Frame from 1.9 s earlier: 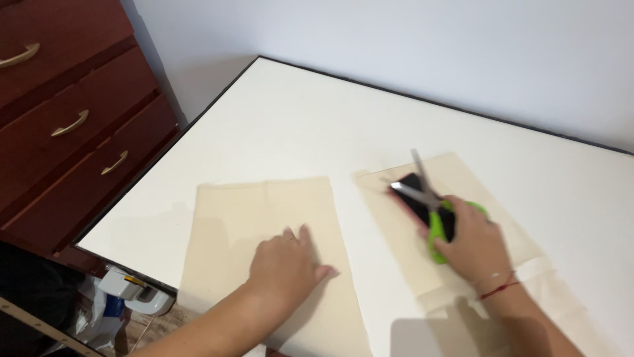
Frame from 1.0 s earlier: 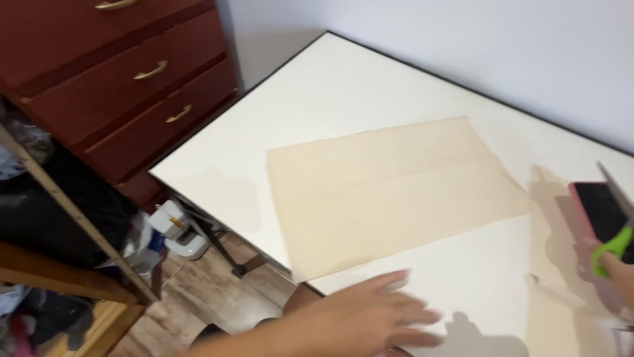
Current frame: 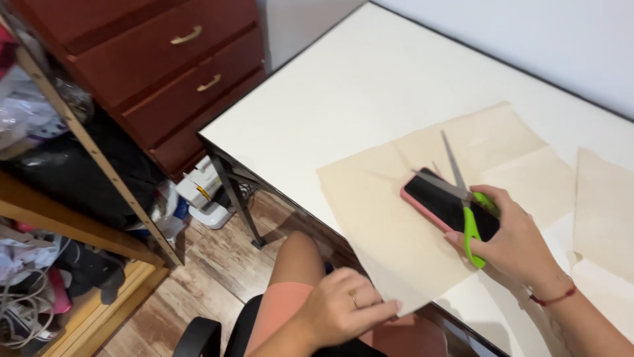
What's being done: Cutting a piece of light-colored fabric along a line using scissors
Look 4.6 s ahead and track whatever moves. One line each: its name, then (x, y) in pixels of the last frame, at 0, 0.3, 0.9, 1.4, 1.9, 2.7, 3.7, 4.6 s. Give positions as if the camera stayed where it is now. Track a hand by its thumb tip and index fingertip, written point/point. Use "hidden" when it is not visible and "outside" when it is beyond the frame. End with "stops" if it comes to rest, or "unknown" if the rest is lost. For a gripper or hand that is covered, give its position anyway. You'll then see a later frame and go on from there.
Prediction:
cream fabric piece: (446, 203) (442, 209) (444, 210) (449, 217) stops
green-handled scissors: (466, 196) (459, 193) outside outside outside outside (397, 349) (392, 327)
left hand: (386, 301)/(395, 302) (366, 304)/(364, 306) (398, 336)/(404, 335) (393, 341)/(393, 346) (393, 343)/(390, 350) (392, 345)/(389, 351) (393, 350)/(392, 356) (389, 355)/outside
right hand: (448, 235)/(472, 190) (439, 229)/(468, 188) outside outside outside outside outside outside/(381, 347)

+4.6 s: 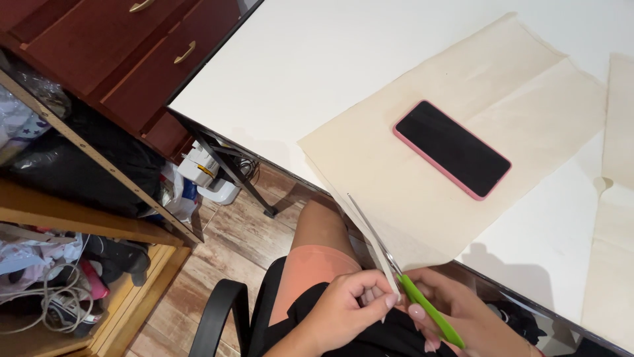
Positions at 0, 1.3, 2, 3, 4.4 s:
green-handled scissors: (398, 272) (399, 262) (385, 245) (372, 225) (351, 204)
thin cream fabric strip: (384, 270) (369, 236) (365, 230) (361, 227) (350, 224)
left hand: (397, 299)/(394, 305) (374, 237)/(371, 251) (375, 244)/(374, 256) (374, 247)/(369, 261) (371, 253)/(378, 260)
right hand: (403, 304)/(389, 291) (408, 303)/(384, 284) (393, 293)/(387, 283) (378, 255)/(365, 242) (352, 227)/(352, 235)

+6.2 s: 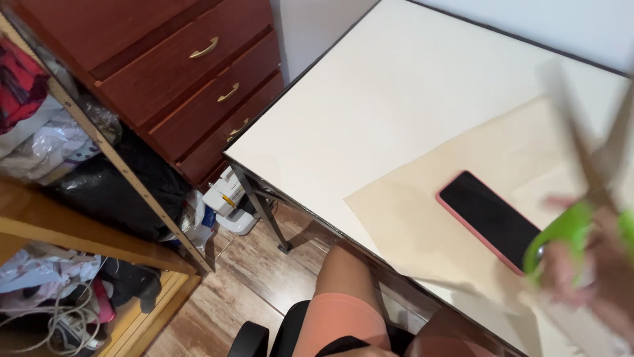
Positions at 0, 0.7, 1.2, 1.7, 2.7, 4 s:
cream fabric piece: (490, 213) (490, 213) (490, 213) (490, 213) (421, 182) (518, 233)
green-handled scissors: (597, 193) outside stops
phone in pink case: (492, 221) (492, 221) (492, 221) (492, 221) (514, 181) (575, 216)
thin cream fabric strip: (570, 325) outside outside outside hidden hidden
right hand: (596, 222)/(538, 202) outside outside outside (491, 216)/(517, 161) (547, 212)/(577, 170)

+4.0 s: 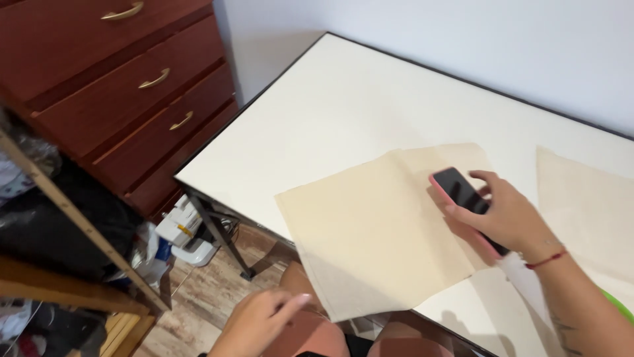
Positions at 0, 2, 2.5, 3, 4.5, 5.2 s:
cream fabric piece: (391, 230) (391, 230) (391, 230) (425, 232) stops
green-handled scissors: (618, 305) (590, 280) (604, 330) hidden outside (373, 356)
phone in pink case: (470, 211) (433, 225) stops
right hand: (448, 210)/(470, 174) (581, 299)/(608, 295) outside/(574, 347) unknown

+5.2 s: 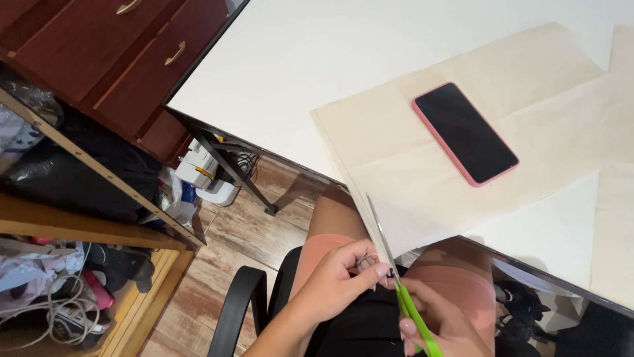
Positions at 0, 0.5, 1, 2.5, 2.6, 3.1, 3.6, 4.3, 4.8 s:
cream fabric piece: (456, 141) (458, 140) (459, 142) (460, 144) (459, 144) (469, 140) stops
green-handled scissors: (395, 278) (391, 267) (392, 268) (383, 238) (383, 240) (379, 218) (378, 214) (373, 195) (364, 180)
left hand: (389, 267)/(386, 274) (388, 267)/(385, 276) (380, 258)/(380, 269) (374, 222)/(369, 239) (375, 224)/(371, 239) (375, 229)/(371, 241) stops
right hand: (399, 322)/(387, 283) (394, 312)/(384, 282) (392, 315)/(378, 281) (381, 274)/(367, 253) (382, 276)/(367, 256) (376, 249)/(362, 241) (375, 238)/(360, 244) (373, 220)/(358, 224) (364, 202)/(371, 223)

